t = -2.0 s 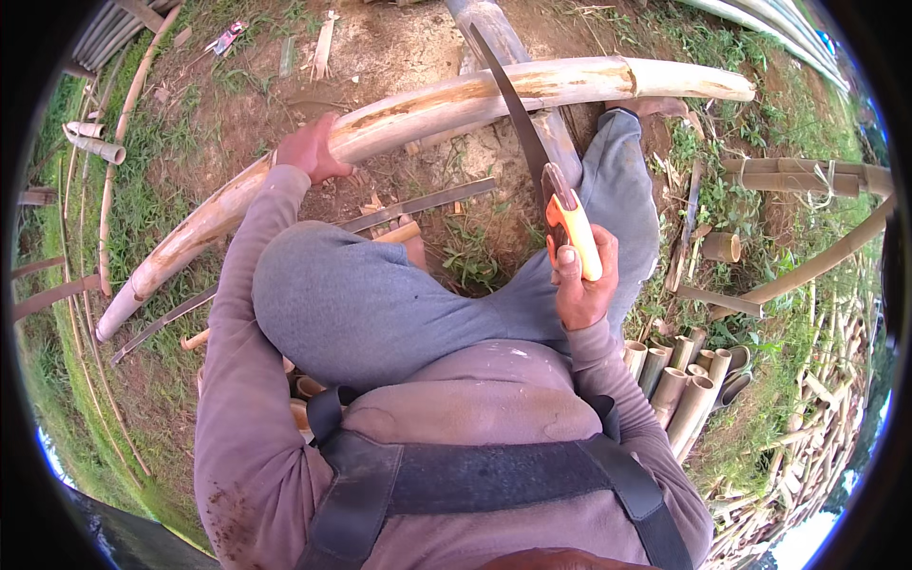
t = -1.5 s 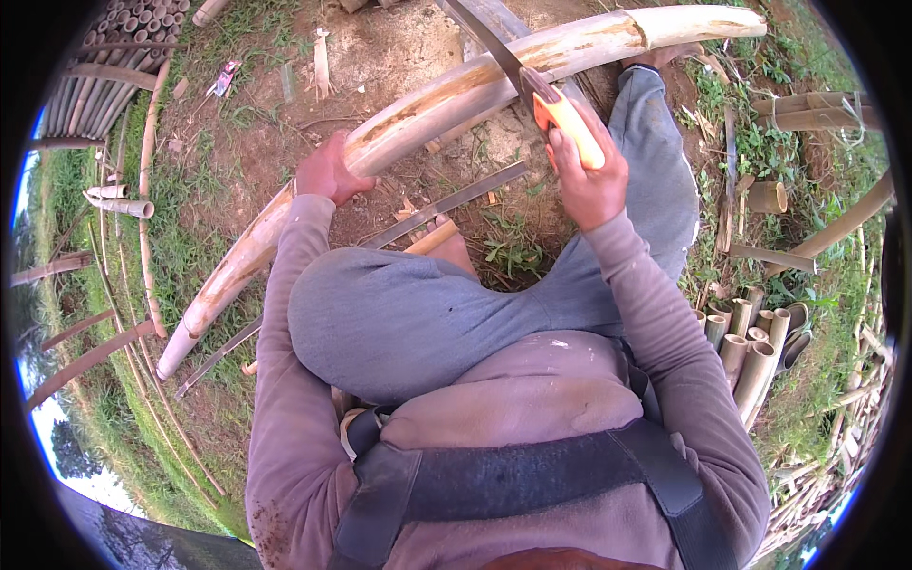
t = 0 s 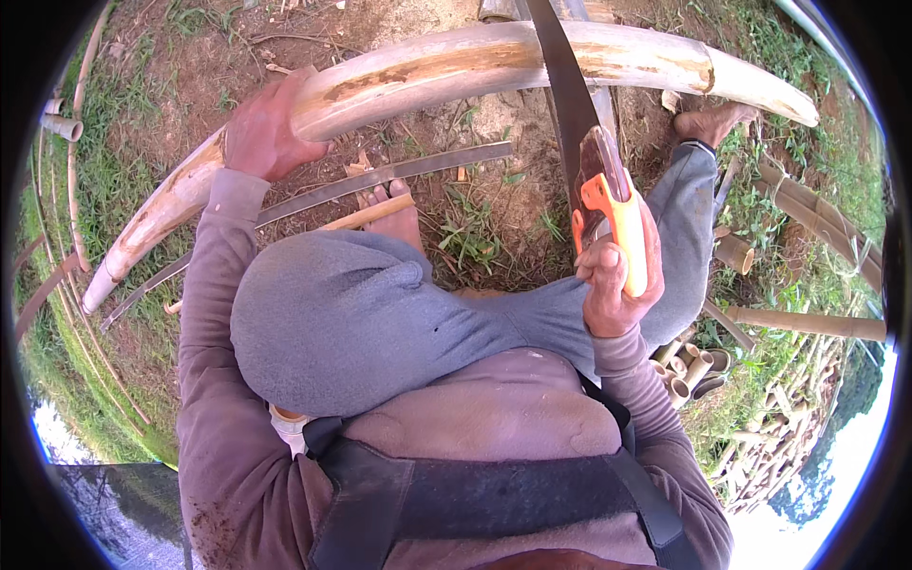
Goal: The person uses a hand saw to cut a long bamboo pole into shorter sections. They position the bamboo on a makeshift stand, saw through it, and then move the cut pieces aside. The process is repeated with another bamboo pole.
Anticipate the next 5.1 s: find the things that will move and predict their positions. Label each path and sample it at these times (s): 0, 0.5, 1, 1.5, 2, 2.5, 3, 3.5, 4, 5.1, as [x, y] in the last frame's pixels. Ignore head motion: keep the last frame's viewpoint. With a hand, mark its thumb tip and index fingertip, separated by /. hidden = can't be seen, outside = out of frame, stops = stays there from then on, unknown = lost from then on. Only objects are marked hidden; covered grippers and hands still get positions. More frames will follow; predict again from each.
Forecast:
hand saw with orange handle: [587, 150] [589, 126] [582, 184] [598, 263] [597, 259] [589, 205] [583, 107] [573, 51] [576, 47] [571, 70]
long pale bamboo pole: [306, 111] [319, 82] [320, 85] [315, 90] [312, 86] [312, 85] [312, 81] [320, 82] stops
left hand: [320, 144]/[303, 73] [336, 119]/[316, 44] [338, 127]/[312, 55] [333, 129]/[305, 56] [331, 125]/[308, 54] [329, 125]/[306, 56] [333, 118]/[315, 46] [334, 121]/[315, 47] [341, 117]/[321, 46] [346, 123]/[326, 49]
right hand: [602, 243]/[626, 196] [583, 200]/[617, 164] [575, 256]/[608, 227] [595, 343]/[623, 310] [593, 337]/[624, 310] [586, 289]/[613, 253] [579, 180]/[605, 147] [577, 112]/[595, 86] [580, 104]/[598, 78] [584, 128]/[597, 104]

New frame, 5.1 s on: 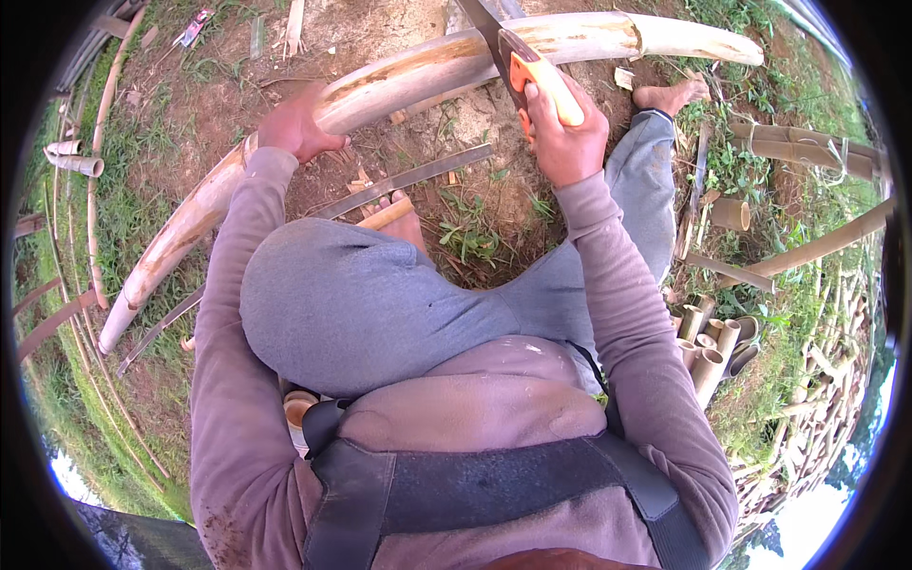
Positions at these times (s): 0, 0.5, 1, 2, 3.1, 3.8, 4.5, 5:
hand saw with orange handle: [507, 50] [503, 31] [505, 30] [577, 196] [504, 51] [495, 40] [504, 50] [504, 44]
right hand: [530, 90]/[537, 72] [534, 62]/[545, 62] [534, 52]/[544, 63] [597, 290]/[602, 277] [523, 102]/[531, 103] [496, 31]/[499, 31] [516, 87]/[533, 61] [500, 43]/[507, 33]

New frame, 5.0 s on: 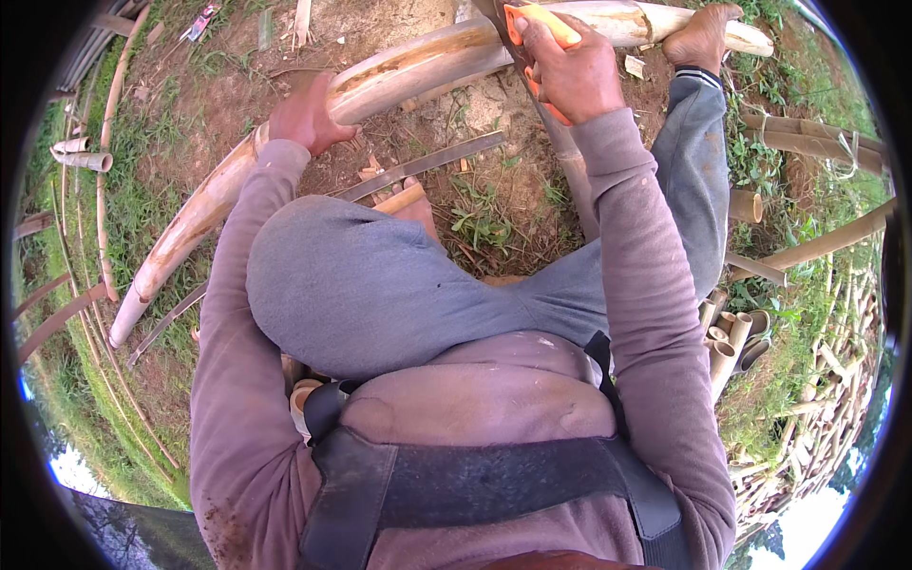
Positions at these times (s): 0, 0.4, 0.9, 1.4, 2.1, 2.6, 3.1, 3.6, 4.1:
hand saw with orange handle: [519, 31] [589, 183] [561, 111] [521, 44] [583, 161] [546, 89] [520, 41] [526, 37] [530, 59]
right hand: [514, 29]/[521, 20] [617, 265]/[637, 226] [585, 159]/[594, 133] [544, 72]/[549, 62] [614, 228]/[627, 195] [572, 124]/[577, 106] [534, 62]/[540, 57] [528, 47]/[534, 43] [550, 83]/[551, 76]

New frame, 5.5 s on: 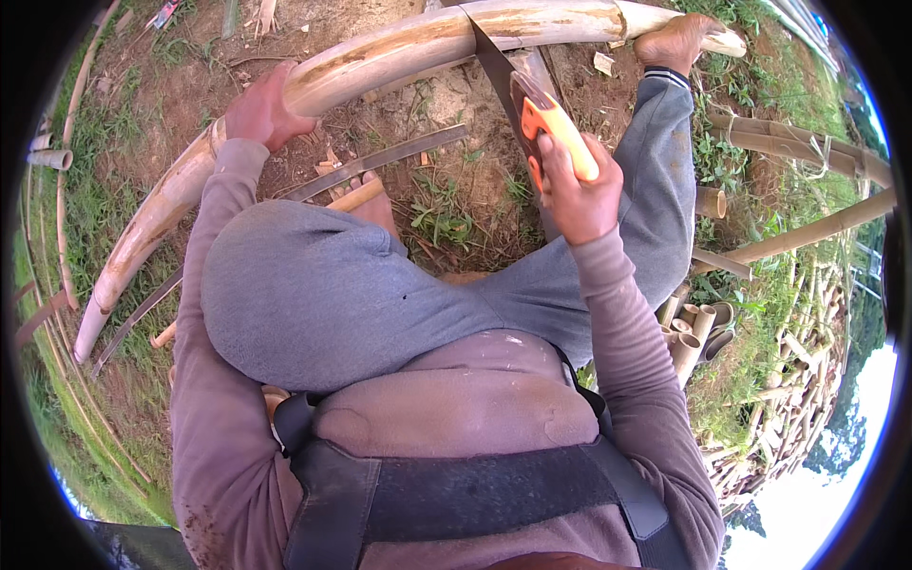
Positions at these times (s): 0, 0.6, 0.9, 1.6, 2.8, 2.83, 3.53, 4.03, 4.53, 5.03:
hand saw with orange handle: [522, 100] [542, 134] [506, 61] [489, 30] [498, 72] [513, 99] [556, 176] [519, 103] [497, 55] [489, 32]
right hand: [541, 142]/[543, 146] [563, 184]/[559, 186] [522, 90]/[522, 97] [497, 49]/[501, 59] [512, 108]/[516, 116] [530, 142]/[532, 146] [568, 230]/[572, 219] [529, 159]/[534, 156] [506, 100]/[513, 107] [496, 76]/[503, 83]

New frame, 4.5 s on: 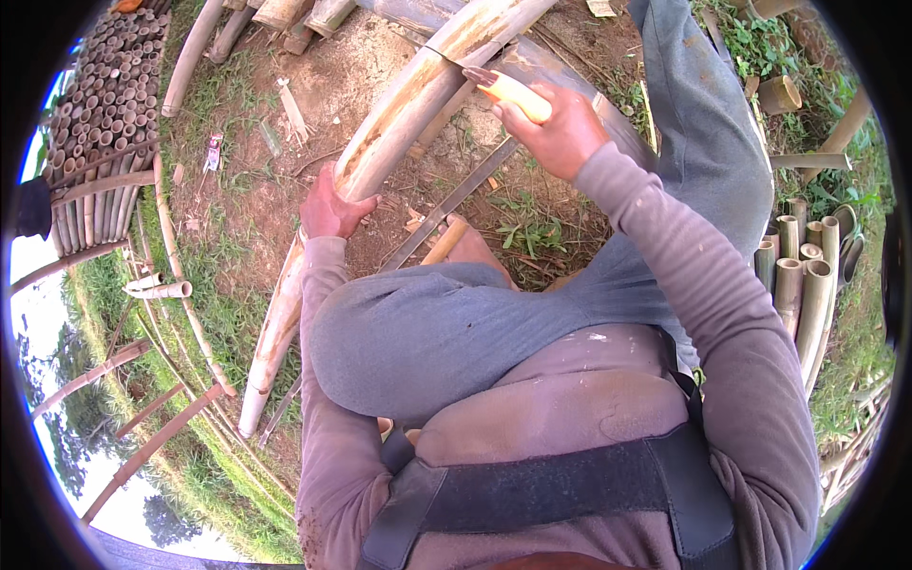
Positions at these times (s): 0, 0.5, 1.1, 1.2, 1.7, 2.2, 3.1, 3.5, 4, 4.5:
hand saw with orange handle: [473, 73] [458, 56] [464, 58] [511, 100] [477, 63] [474, 48] [571, 135] [518, 120] [533, 130] [520, 190]
long pale bamboo pole: [349, 182] [352, 180] [350, 181] [346, 186] [347, 183] [344, 182] [342, 186] [358, 193] [395, 215] [375, 229]
left hand: [376, 199]/[335, 164] [377, 196]/[338, 161] [373, 198]/[334, 162] [372, 202]/[332, 166] [372, 200]/[333, 163] [371, 195]/[332, 157] [369, 202]/[331, 164] [382, 210]/[343, 172] [421, 177]/[386, 138] [406, 177]/[368, 155]
right hand: [502, 109]/[519, 108] [484, 91]/[501, 90] [481, 94]/[502, 95] [537, 144]/[550, 141] [490, 100]/[507, 100] [487, 81]/[501, 83] [585, 191]/[597, 188] [532, 173]/[548, 160] [555, 156]/[565, 140] [564, 163]/[566, 149]

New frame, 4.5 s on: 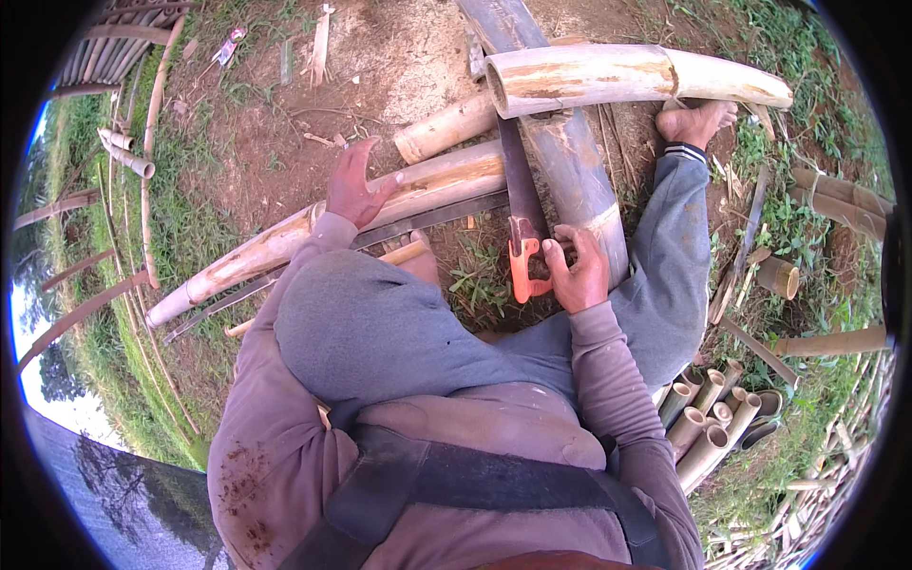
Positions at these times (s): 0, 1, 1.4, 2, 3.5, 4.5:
long pale bamboo pole: [342, 217] [312, 233] [242, 273] [236, 259] [331, 463] [337, 484]
left hand: [393, 178]/[367, 139] [269, 234]/[285, 232] [220, 280]/[252, 246] [205, 286]/[214, 250] [304, 491]/[320, 515] [333, 473]/[317, 466]
right hand: [546, 245]/[556, 231] [507, 212]/[531, 178] [555, 121]/[557, 99] outside [307, 393]/[268, 380] [535, 221]/[537, 202]

